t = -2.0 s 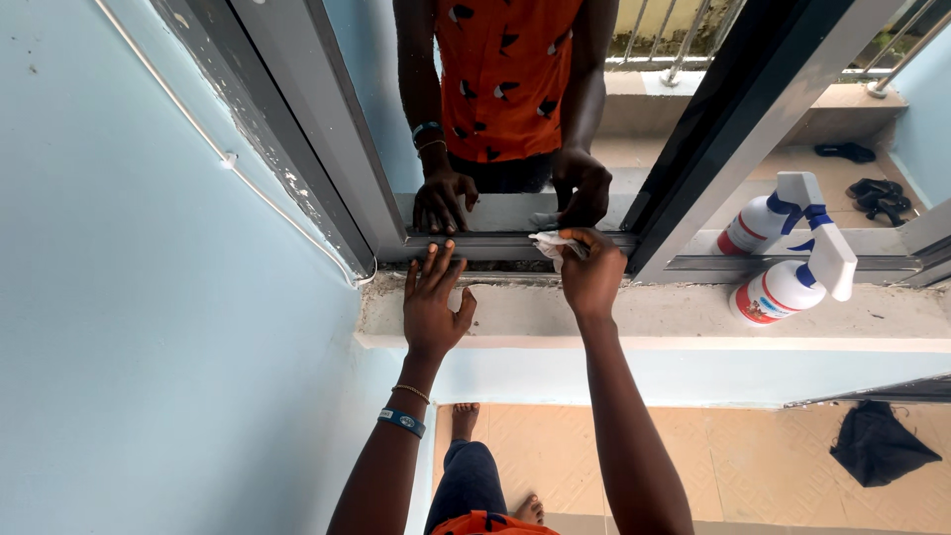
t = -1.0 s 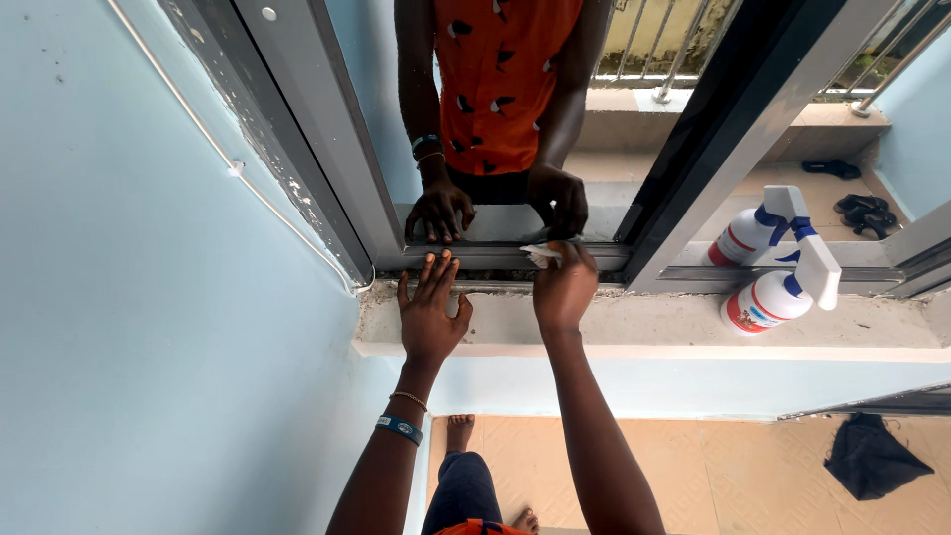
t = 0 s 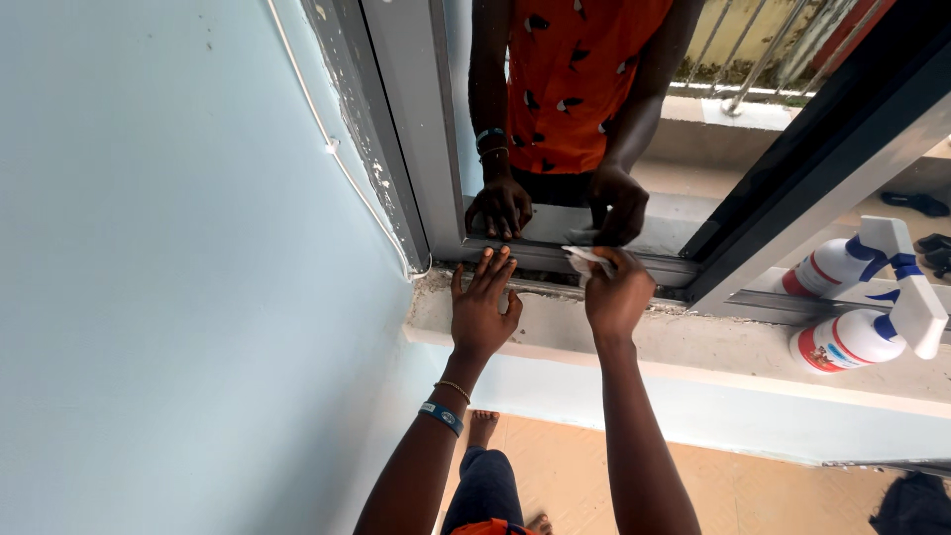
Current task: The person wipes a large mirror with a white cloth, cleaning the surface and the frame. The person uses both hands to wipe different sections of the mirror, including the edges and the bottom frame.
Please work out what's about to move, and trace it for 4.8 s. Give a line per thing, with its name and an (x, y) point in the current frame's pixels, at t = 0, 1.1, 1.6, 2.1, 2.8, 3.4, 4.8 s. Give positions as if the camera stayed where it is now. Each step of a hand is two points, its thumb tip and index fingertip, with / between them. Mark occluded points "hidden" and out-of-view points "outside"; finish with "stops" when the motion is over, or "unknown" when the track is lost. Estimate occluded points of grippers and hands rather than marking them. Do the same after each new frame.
white cloth: (584, 262) (650, 293) (603, 253) (619, 272) (626, 270) (601, 274) (593, 279)
left hand: (508, 292)/(513, 263) (511, 296)/(511, 269) (534, 294)/(533, 275) (579, 307)/(575, 262) (576, 308)/(577, 258) (576, 312)/(576, 265) (576, 315)/(577, 282)
right hand: (588, 262)/(592, 249) (654, 286)/(670, 273) (611, 267)/(613, 251) (638, 267)/(639, 262) (636, 261)/(642, 256) (616, 262)/(624, 256) (605, 268)/(616, 256)

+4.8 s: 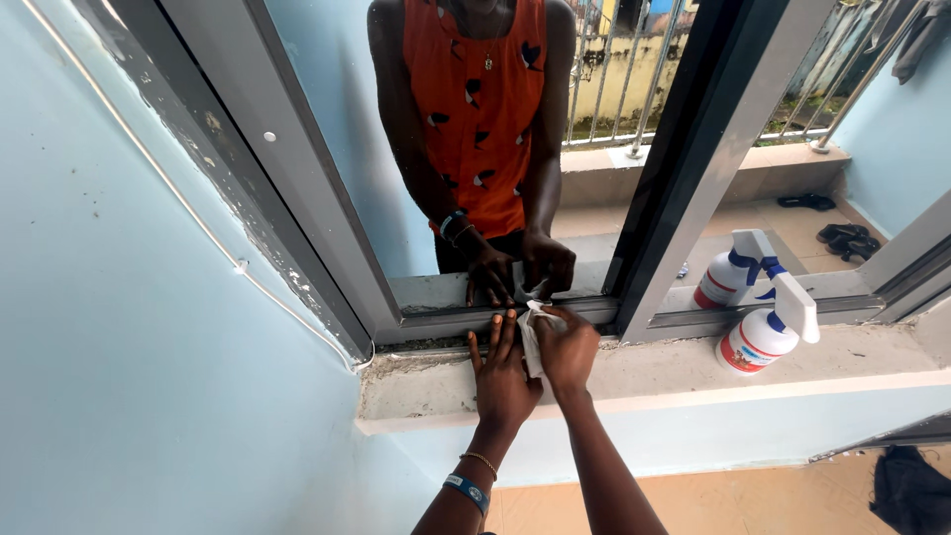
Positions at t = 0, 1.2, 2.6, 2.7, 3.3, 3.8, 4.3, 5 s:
white cloth: (535, 330) (552, 328) (568, 310) (559, 311) (568, 317) (562, 322) (550, 326) (537, 316)
left hand: (528, 367)/(523, 336) (523, 363)/(524, 349) (523, 362)/(521, 345) (523, 361)/(522, 346) (532, 369)/(525, 327) (534, 368)/(524, 328) (531, 364)/(524, 329) (548, 363)/(516, 324)
right hand: (543, 318)/(550, 305) (556, 318)/(563, 309) (563, 313)/(577, 303) (548, 319)/(568, 305) (572, 318)/(575, 308) (570, 315)/(574, 309) (560, 315)/(565, 310) (533, 319)/(537, 311)

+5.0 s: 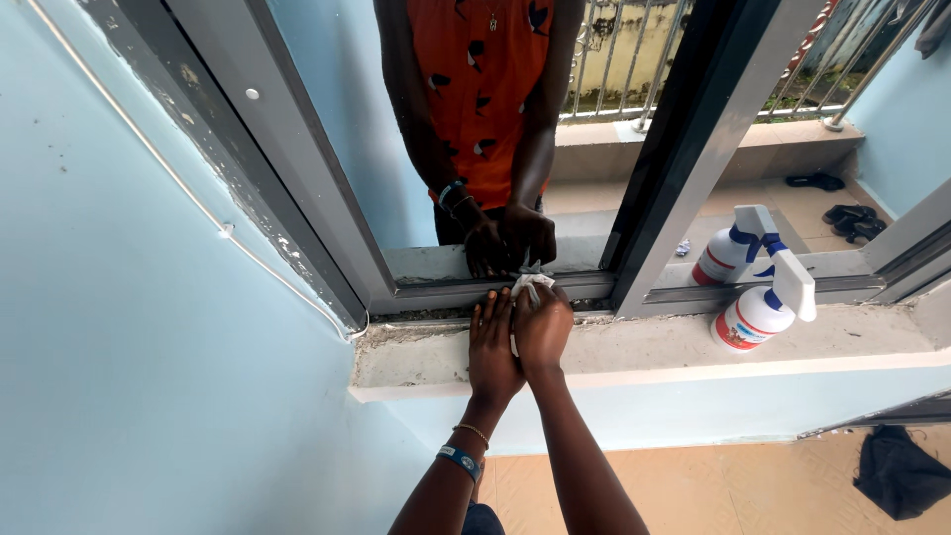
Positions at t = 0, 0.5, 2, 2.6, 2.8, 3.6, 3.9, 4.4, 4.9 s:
white cloth: (530, 290) (571, 307) (450, 306) (412, 289) (407, 285) (399, 281) (362, 248) (365, 243) (375, 289)
left hand: (539, 337)/(508, 297) (508, 328)/(490, 293) (404, 343)/(394, 308) (400, 335)/(384, 307) (414, 326)/(396, 304) (431, 318)/(395, 301) (441, 318)/(377, 299) (408, 329)/(367, 305) (396, 337)/(372, 305)
right hand: (526, 292)/(530, 285) (590, 304)/(592, 297) (453, 299)/(473, 304) (406, 289)/(420, 293) (403, 292)/(412, 286) (403, 300)/(409, 282) (390, 275)/(363, 252) (388, 259)/(355, 240) (400, 296)/(367, 282)

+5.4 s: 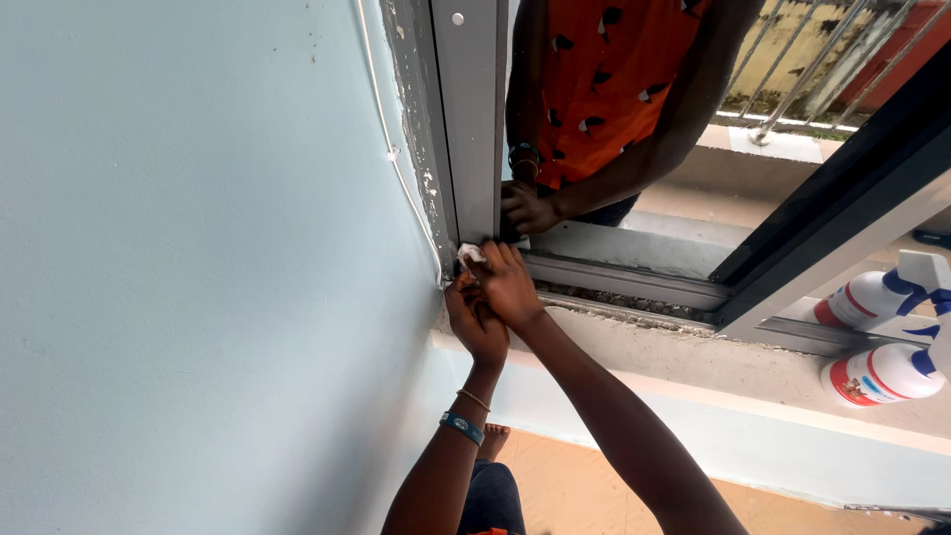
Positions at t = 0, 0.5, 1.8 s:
white cloth: (474, 256) (516, 275) (636, 286)
left hand: (477, 305)/(472, 273) (484, 296)/(491, 288) (539, 316)/(545, 287)
right hand: (479, 274)/(469, 255) (513, 290)/(510, 276) (636, 309)/(629, 278)

